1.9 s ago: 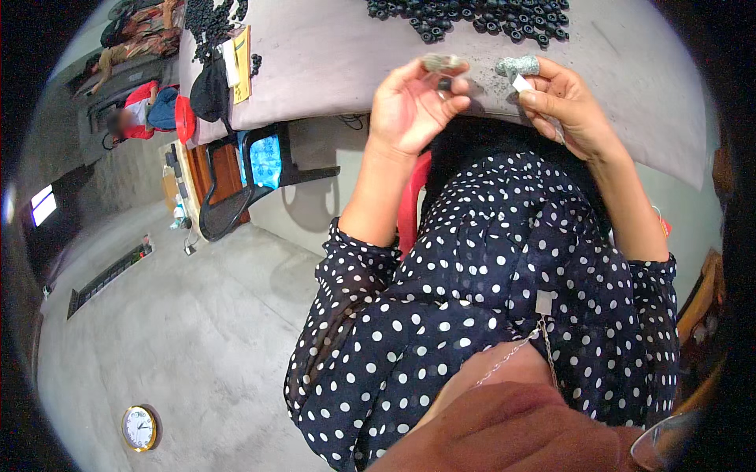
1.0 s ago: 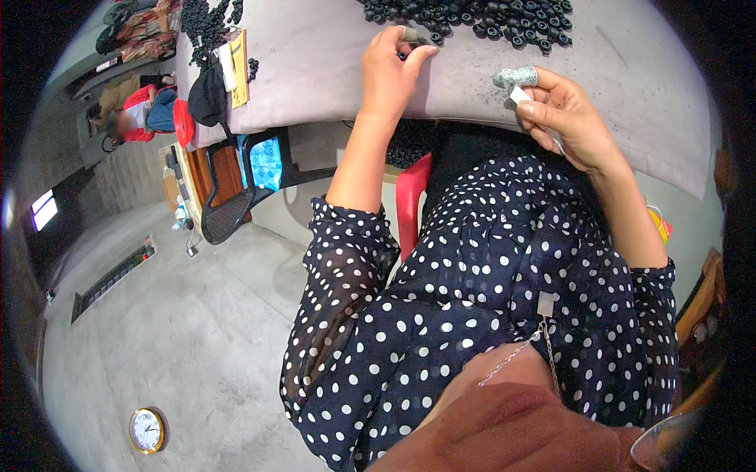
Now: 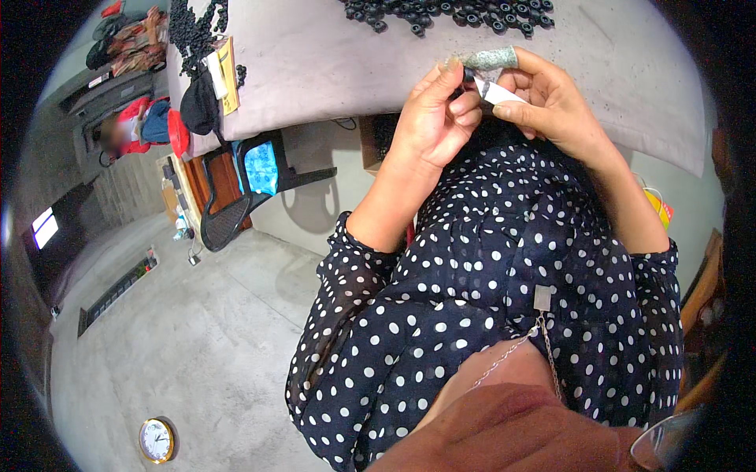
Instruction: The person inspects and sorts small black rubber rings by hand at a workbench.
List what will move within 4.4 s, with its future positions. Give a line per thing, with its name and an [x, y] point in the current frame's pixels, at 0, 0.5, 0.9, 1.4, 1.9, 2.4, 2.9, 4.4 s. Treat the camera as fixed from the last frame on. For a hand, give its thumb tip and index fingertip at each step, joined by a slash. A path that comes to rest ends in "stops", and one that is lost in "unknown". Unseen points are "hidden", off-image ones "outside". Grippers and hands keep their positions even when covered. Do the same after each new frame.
small blade with white handle: [500, 96] [498, 98] [496, 101] [497, 102] [499, 99] [497, 101] [496, 102] [503, 81]
left hand: [442, 59]/[464, 71] [453, 66]/[462, 73] [450, 68]/[462, 76] [456, 72]/[459, 72] [461, 72]/[463, 73] [456, 72]/[458, 70] [454, 73]/[457, 73] [432, 34]/[415, 28]
right hand: [499, 106]/[482, 73] [496, 109]/[478, 76] [493, 111]/[480, 84] [498, 109]/[478, 84] [500, 104]/[485, 86] [499, 112]/[481, 86] [499, 115]/[479, 87] [504, 90]/[490, 76]

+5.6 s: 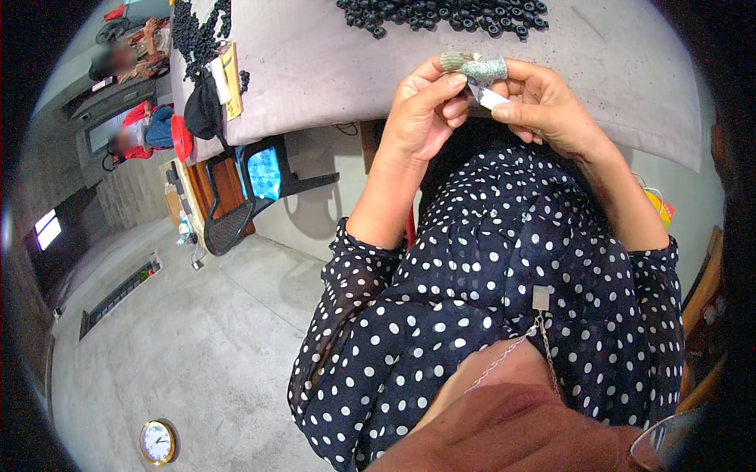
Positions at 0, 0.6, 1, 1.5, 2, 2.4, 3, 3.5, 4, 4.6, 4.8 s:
small black rubber ring: [468, 81] [467, 86] [469, 88] [469, 83] [470, 89] [471, 88] [469, 89] [446, 104] hidden hidden hidden
left hand: [458, 79]/[464, 63] [458, 82]/[465, 69] [459, 85]/[464, 71] [455, 79]/[461, 71] [455, 82]/[462, 74] [459, 84]/[465, 75] [455, 84]/[463, 74] [431, 100]/[444, 86] [353, 132]/[359, 132] [382, 29]/[372, 27] [397, 32]/[382, 25]

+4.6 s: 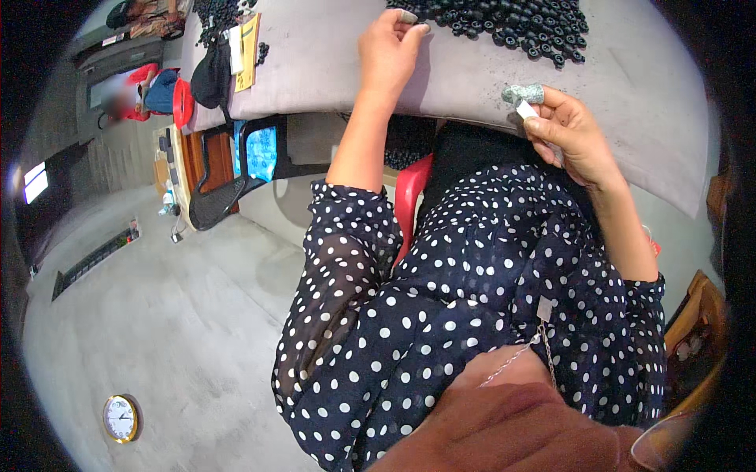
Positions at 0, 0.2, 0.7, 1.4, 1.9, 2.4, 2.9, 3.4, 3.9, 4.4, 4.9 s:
small black rubber ring: hidden hidden [449, 36] [505, 97] [506, 101] [503, 100] [505, 101] [504, 105] [504, 103] [504, 105] [465, 95]
left hand: [422, 26]/[413, 21] [436, 32]/[423, 22] [448, 44]/[442, 31] [496, 92]/[502, 74] [493, 95]/[508, 81] [489, 93]/[500, 82] [492, 92]/[502, 81] [496, 96]/[506, 82] [494, 95]/[506, 80] [493, 99]/[508, 83] [436, 68]/[472, 73]
right hand: [526, 120]/[514, 106] [527, 122]/[514, 107] [524, 123]/[511, 111] [526, 126]/[511, 100] [526, 136]/[508, 102] [525, 133]/[508, 110] [528, 132]/[511, 110] [526, 131]/[510, 114] [526, 138]/[510, 110] [527, 137]/[509, 111] [533, 113]/[520, 95]

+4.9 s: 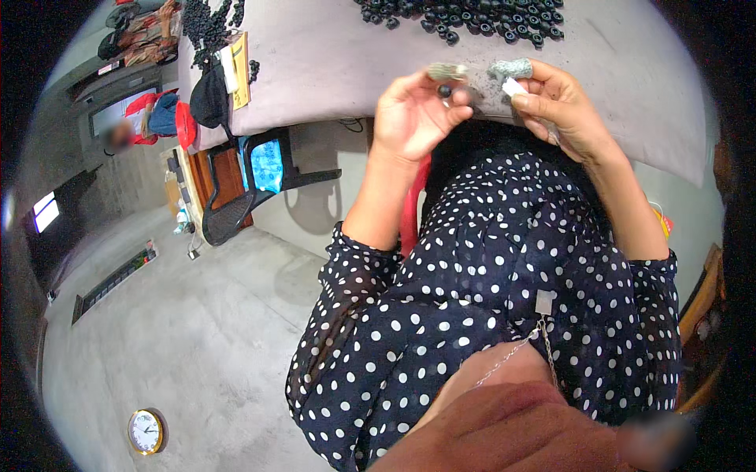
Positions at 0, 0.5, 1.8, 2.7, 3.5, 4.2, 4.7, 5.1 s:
small blade with white handle: [514, 88] [511, 92] [509, 89] [500, 116] [499, 108] [501, 108] [501, 113] [500, 103]
small black rubber ring: [444, 91] [402, 34] hidden hidden hidden hidden hidden hidden
small black rubber ring: hidden hidden [465, 71] [472, 92] [474, 94] stops
left hand: [412, 68]/[448, 67] [432, 31]/[421, 27] [455, 69]/[468, 66] [460, 80]/[471, 64] [469, 84]/[477, 67] stops
right hand: [513, 98]/[498, 82] [510, 100]/[496, 87] [508, 99]/[495, 77] [500, 126]/[486, 103] [501, 116]/[484, 101] [505, 119]/[488, 100] [505, 121]/[487, 100] [504, 115]/[488, 101]

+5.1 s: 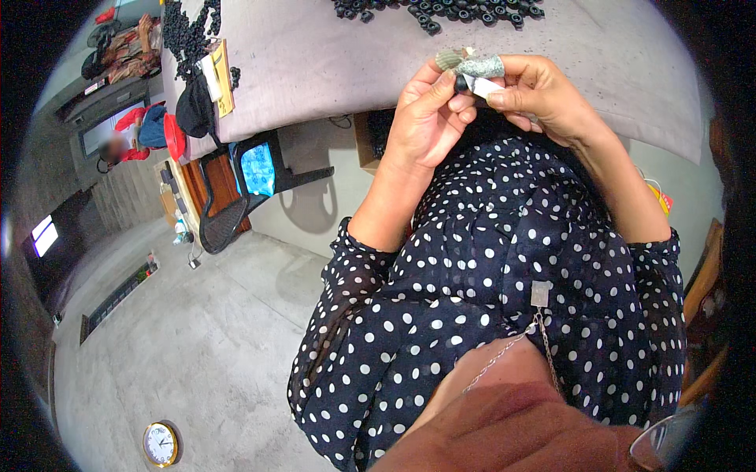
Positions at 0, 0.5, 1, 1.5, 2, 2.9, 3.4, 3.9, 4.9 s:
small blade with white handle: [486, 88] [486, 96] [486, 90] [488, 98] [493, 82] [495, 66] [496, 68] [501, 71] [489, 89]
small black rubber ring: [461, 83] [460, 81] [461, 83] [461, 80] [449, 76] [412, 47] hidden hidden hidden
small black rubber ring: hidden hidden hidden hidden hidden [431, 35] [461, 64] [465, 68] [466, 80]
left hand: [449, 74]/[463, 54] [447, 70]/[460, 51] [450, 74]/[463, 54] [446, 72]/[461, 51] [432, 67]/[453, 55] [444, 45]/[431, 34] [455, 59]/[463, 53] [455, 66]/[458, 59] [459, 76]/[452, 62]
right hand: [490, 100]/[473, 87] [489, 106]/[470, 84] [489, 100]/[469, 83] [492, 108]/[468, 83] [491, 92]/[470, 79] [494, 73]/[482, 63] [498, 72]/[487, 57] [501, 70]/[488, 51] [490, 92]/[480, 90]

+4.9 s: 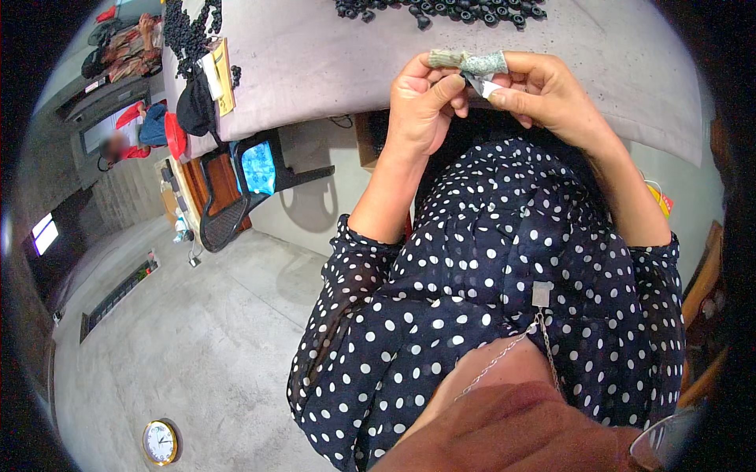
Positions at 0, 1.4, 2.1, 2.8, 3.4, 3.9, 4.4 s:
small blade with white handle: [490, 90] [487, 92] [487, 90] [491, 98] [494, 101] [496, 106] hidden
small black rubber ring: [468, 80] [464, 82] [466, 84] [467, 88] [471, 90] [474, 93] [478, 97]
left hand: [460, 77]/[454, 62] [452, 77]/[453, 68] [452, 80]/[453, 70] [459, 85]/[457, 66] [460, 89]/[464, 61] [464, 94]/[470, 61] [471, 95]/[477, 62]
right hand: [491, 93]/[482, 90] [489, 99]/[477, 94] [489, 98]/[478, 91] [493, 103]/[480, 91] [496, 106]/[476, 85] [500, 113]/[480, 91] unknown

